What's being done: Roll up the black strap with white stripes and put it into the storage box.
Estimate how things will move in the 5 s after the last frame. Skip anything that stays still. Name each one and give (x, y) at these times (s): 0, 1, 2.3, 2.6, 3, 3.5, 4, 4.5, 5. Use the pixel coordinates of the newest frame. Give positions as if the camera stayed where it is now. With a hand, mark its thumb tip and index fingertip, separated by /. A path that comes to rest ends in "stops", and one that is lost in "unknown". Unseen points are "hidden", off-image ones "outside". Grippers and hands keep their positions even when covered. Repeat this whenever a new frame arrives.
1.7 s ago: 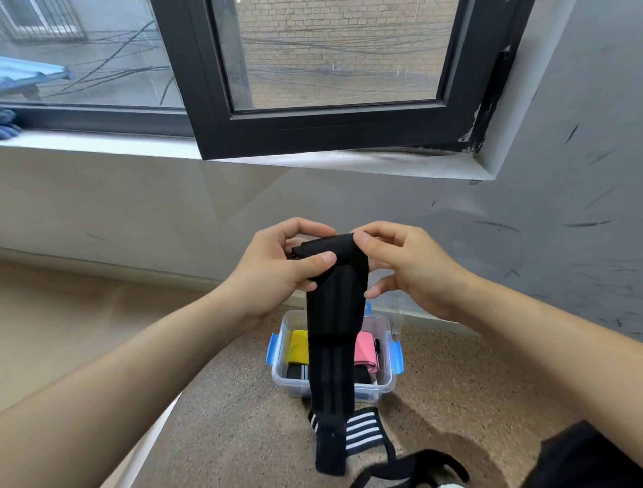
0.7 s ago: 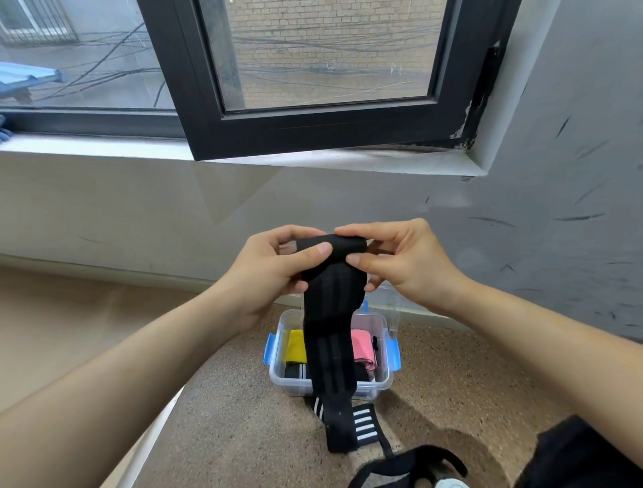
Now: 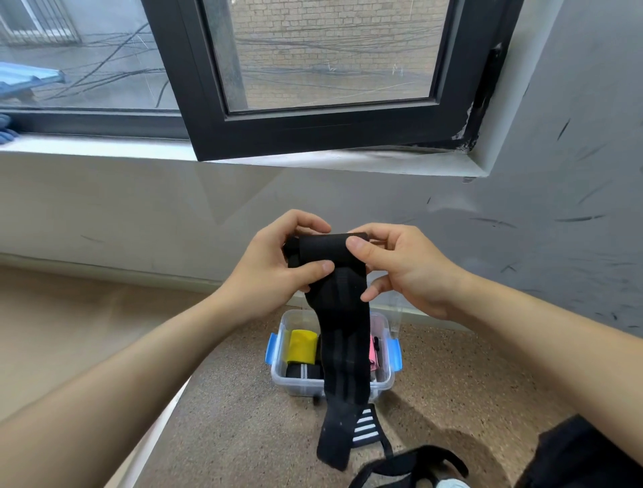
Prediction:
black strap with white stripes: (340, 307) (334, 307) (332, 301) (335, 299) (335, 300) (330, 294) (338, 292) (331, 289) (337, 283)
left hand: (328, 264)/(327, 235) (331, 259)/(329, 235) (330, 264)/(329, 234) (331, 262)/(331, 240) (326, 241)/(326, 240) (327, 268)/(322, 231) (332, 250)/(330, 245) (324, 249)/(329, 240) (330, 263)/(327, 227)
right hand: (350, 245)/(339, 249) (352, 230)/(332, 253) (349, 236)/(329, 251) (349, 243)/(335, 241) (348, 259)/(339, 232) (350, 228)/(323, 248) (347, 249)/(339, 237) (345, 241)/(335, 235) (349, 241)/(335, 240)

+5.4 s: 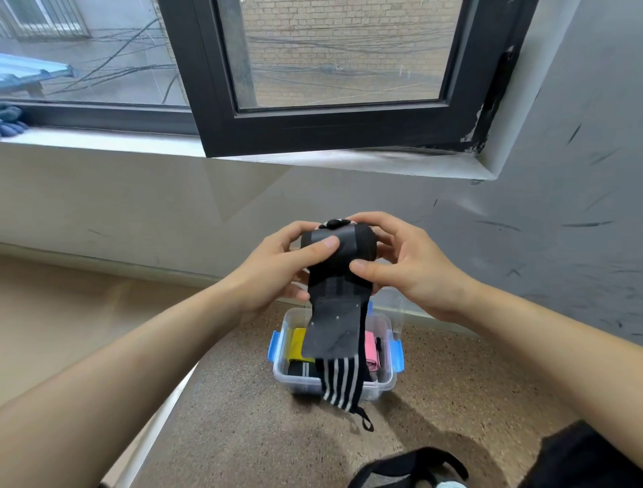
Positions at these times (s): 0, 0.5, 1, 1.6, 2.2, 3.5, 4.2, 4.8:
black strap with white stripes: (339, 280) (337, 277) (341, 277) (338, 271) (343, 275) (340, 271) (347, 255) (341, 265)
left hand: (334, 240)/(337, 235) (342, 261)/(329, 219) (327, 229)/(342, 234) (336, 261)/(327, 220) (340, 254)/(336, 238) (340, 244)/(340, 234) (354, 265)/(342, 213) (341, 233)/(347, 236)
right hand: (353, 268)/(347, 225) (363, 237)/(342, 238) (360, 248)/(348, 228) (358, 253)/(342, 226) (357, 269)/(351, 223) (353, 272)/(350, 219) (362, 239)/(346, 230) (353, 275)/(350, 219)

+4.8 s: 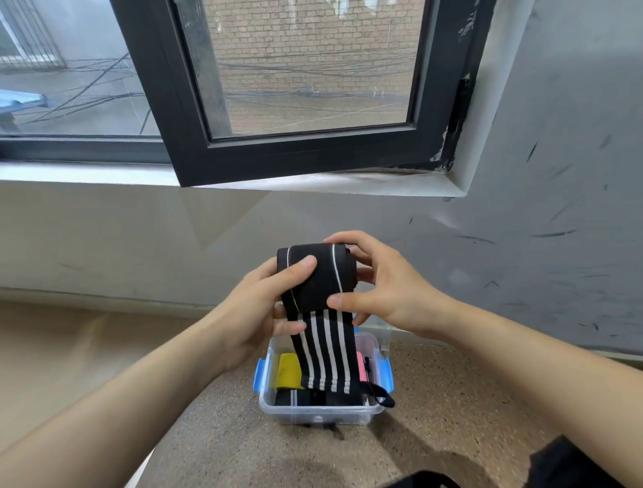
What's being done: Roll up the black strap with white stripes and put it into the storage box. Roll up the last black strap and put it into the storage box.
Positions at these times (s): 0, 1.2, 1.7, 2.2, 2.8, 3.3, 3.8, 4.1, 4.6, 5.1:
black strap with white stripes: (318, 292) (317, 293) (314, 285) (317, 327) (308, 362) stops
black wrist strap with thumb loop: (422, 478) (422, 478) (422, 478) (422, 478) (422, 478) (422, 478) (422, 478) outside (332, 452) (314, 453)
left hand: (314, 262)/(322, 262) (310, 265)/(317, 267) (321, 307)/(300, 263) (312, 331)/(299, 322) (313, 400)/(305, 369) (314, 404)/(305, 374) outside/(342, 486) outside (282, 487)/(285, 481) outside
right hand: (330, 302)/(324, 246) (336, 300)/(322, 254) (327, 274)/(319, 278) (318, 314)/(324, 316) (306, 361)/(314, 348) (334, 365)/(331, 352) outside/(379, 470) (419, 481)/(409, 468) (397, 457)/(402, 449) (402, 447)/(393, 448)

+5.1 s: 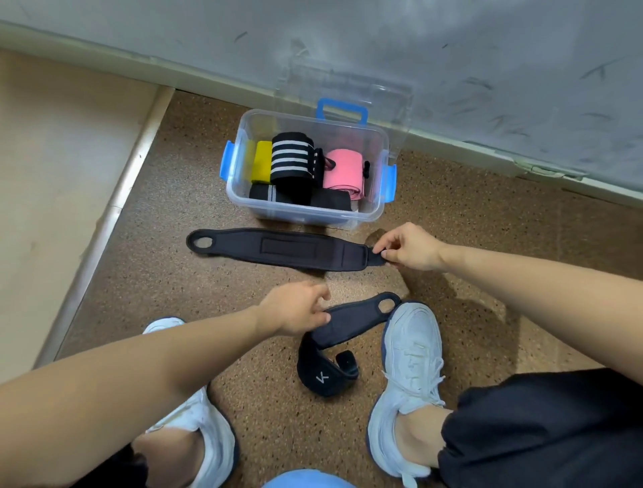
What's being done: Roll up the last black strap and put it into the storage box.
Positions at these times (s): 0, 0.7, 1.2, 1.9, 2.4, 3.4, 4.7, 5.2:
black wrist strap with thumb loop: (291, 249) (284, 248) (285, 248) (416, 210) (373, 253) (334, 216) (308, 183) (290, 208)
black wrist strap with thumb loop: (330, 342) (325, 341) (307, 314) (253, 207) (264, 123) (272, 91) (252, 27) (241, 8)
left hand: (328, 316)/(328, 299) (294, 333)/(322, 323) (305, 312)/(301, 308) (239, 190)/(247, 184) (234, 40)/(257, 25) (279, 92)/(290, 68) (285, 79)/(262, 5) (278, 52)/(284, 15)
right hand: (387, 255)/(377, 254) (370, 258)/(367, 260) (365, 247)/(367, 250) (386, 103)/(368, 94) (358, 99)/(366, 99) (330, 66)/(340, 67) (313, 73)/outside (311, 63)/(329, 39)

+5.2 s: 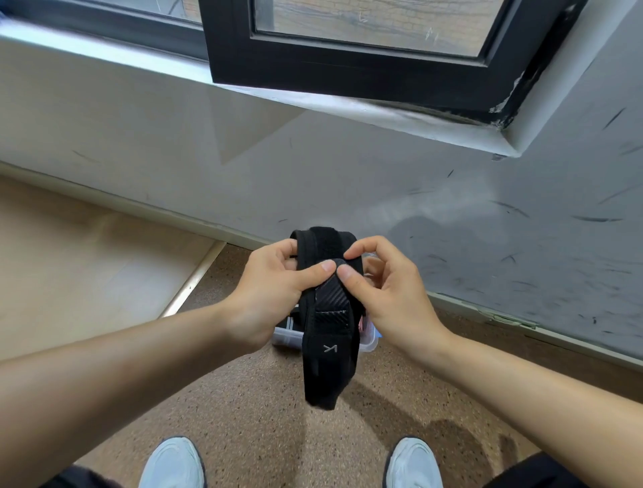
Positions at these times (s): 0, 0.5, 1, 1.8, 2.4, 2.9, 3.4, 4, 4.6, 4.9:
black wrist strap with thumb loop: (331, 332) (341, 315) (379, 334) (416, 345) (341, 360) (369, 332) (339, 324) (333, 343) (321, 337) (333, 320)
black wrist strap with thumb loop: (320, 257) (324, 265) (336, 291) (329, 311) (333, 312) (355, 302) (337, 303) (339, 313) (332, 307) (340, 292)
left hand: (328, 267)/(330, 251) (332, 286)/(334, 256) (306, 258)/(299, 266) (299, 316)/(293, 316) (338, 261)/(335, 267) (349, 290)/(344, 249) (333, 260)/(341, 247) (341, 259)/(347, 256) (341, 266)/(347, 248) (342, 253)/(346, 228)
right hand: (342, 271)/(350, 265) (343, 277)/(350, 257) (357, 286)/(353, 262) (397, 311)/(390, 298) (354, 278)/(351, 256) (354, 268)/(350, 277) (351, 275)/(347, 241) (357, 263)/(358, 253) (358, 260)/(359, 246) (355, 241)/(345, 245)

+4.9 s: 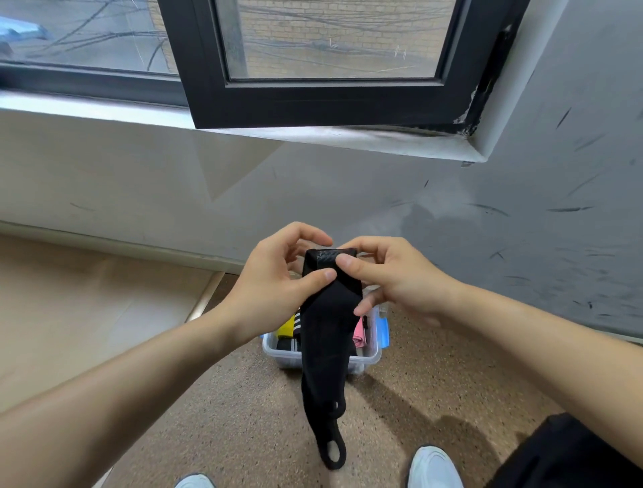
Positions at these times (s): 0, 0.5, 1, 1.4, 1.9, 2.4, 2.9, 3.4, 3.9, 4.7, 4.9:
black wrist strap with thumb loop: (328, 337) (323, 329) (316, 321) (324, 301) (320, 321) (327, 302) (322, 315) (327, 312) (335, 296) (336, 293) (332, 300)
black wrist strap with thumb loop: (331, 310) (320, 305) (318, 299) (323, 288) (324, 300) (326, 286) (326, 296) (327, 290) (329, 282) (332, 277) (330, 283)
left hand: (329, 273)/(328, 250) (316, 254)/(320, 267) (317, 268)/(315, 248) (318, 264)/(316, 243) (322, 258)/(322, 253) (320, 269)/(319, 239) (322, 243)/(332, 251) (320, 264)/(319, 242) (323, 253)/(329, 245) (328, 265)/(322, 239) (328, 275)/(323, 241)
right hand: (339, 261)/(330, 265) (329, 272)/(320, 255) (328, 260)/(322, 252) (331, 255)/(326, 244) (337, 273)/(330, 245) (332, 251)/(324, 246) (335, 266)/(330, 237) (339, 241)/(327, 253) (336, 254)/(331, 238) (337, 229)/(321, 252) (332, 245)/(322, 251)

